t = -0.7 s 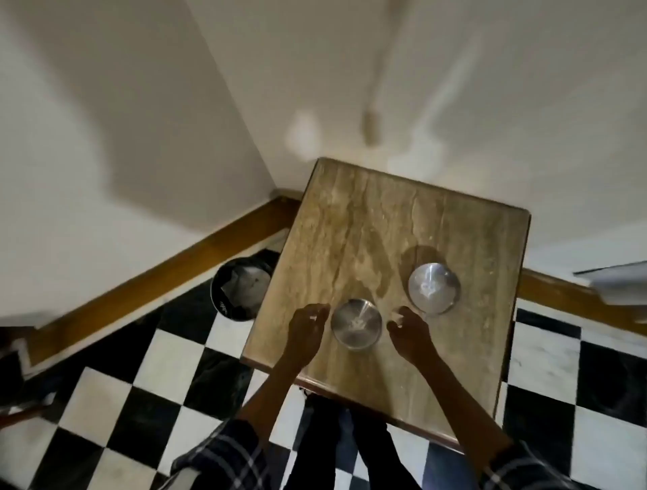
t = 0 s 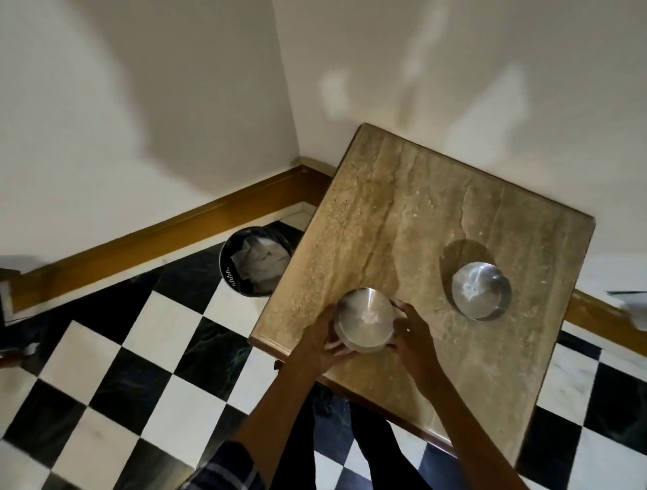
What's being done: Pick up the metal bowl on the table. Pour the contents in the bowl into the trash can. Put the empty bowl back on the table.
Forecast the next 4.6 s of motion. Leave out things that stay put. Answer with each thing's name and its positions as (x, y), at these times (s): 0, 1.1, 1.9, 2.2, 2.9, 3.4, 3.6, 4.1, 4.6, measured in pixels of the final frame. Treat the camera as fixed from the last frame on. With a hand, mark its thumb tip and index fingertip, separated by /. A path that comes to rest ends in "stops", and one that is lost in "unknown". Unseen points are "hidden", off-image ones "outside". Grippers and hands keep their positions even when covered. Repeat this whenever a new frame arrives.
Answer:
round steel bowl: (365, 320) (245, 246) (254, 251) (250, 253) (254, 248) (256, 249) (250, 252) (332, 239) (435, 217)
left hand: (339, 306)/(346, 318) (243, 260)/(236, 241) (259, 271)/(239, 233) (259, 275)/(236, 233) (257, 267)/(234, 227) (259, 270)/(238, 229) (261, 273)/(237, 232) (303, 216)/(326, 229) (421, 193)/(431, 197)
right hand: (395, 318)/(389, 302) (248, 222)/(245, 228) (226, 288)/(237, 249) (226, 285)/(238, 246) (222, 289)/(236, 247) (224, 280)/(237, 245) (246, 246)/(260, 229) (359, 218)/(349, 210) (464, 221)/(463, 209)

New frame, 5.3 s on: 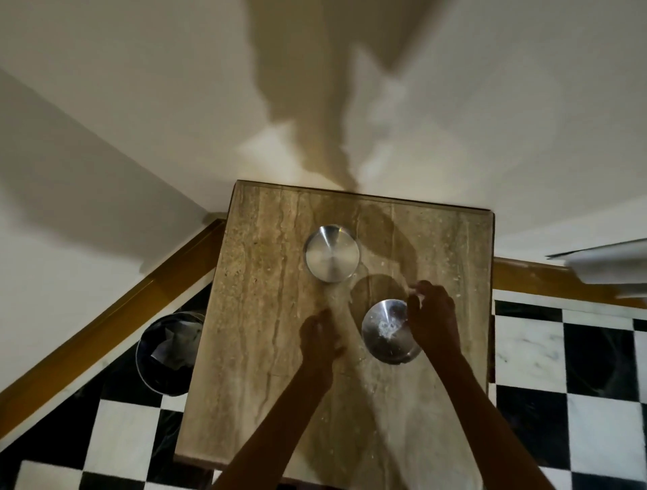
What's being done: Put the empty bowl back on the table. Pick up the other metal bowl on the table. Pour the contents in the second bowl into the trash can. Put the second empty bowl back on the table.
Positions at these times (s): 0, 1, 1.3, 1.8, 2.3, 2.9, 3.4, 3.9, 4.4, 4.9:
round steel bowl: (391, 330) (225, 372) (151, 360) (169, 348) (165, 344) (173, 331) (173, 337) (166, 341) (164, 348) (329, 337)
left hand: (327, 317)/(331, 321) (176, 383)/(230, 394) (85, 389)/(132, 364) (160, 379)/(130, 342) (155, 372)/(124, 337) (146, 355)/(125, 332) (151, 363)/(128, 337) (150, 370)/(121, 339) (102, 357)/(150, 339) (291, 345)/(298, 336)
right hand: (414, 296)/(410, 290) (229, 355)/(226, 358) (136, 336)/(145, 347) (145, 333)/(154, 330) (88, 385)/(97, 338) (91, 415)/(109, 359) (100, 410)/(115, 353) (101, 404)/(112, 351) (164, 336)/(158, 325) (355, 331)/(348, 327)

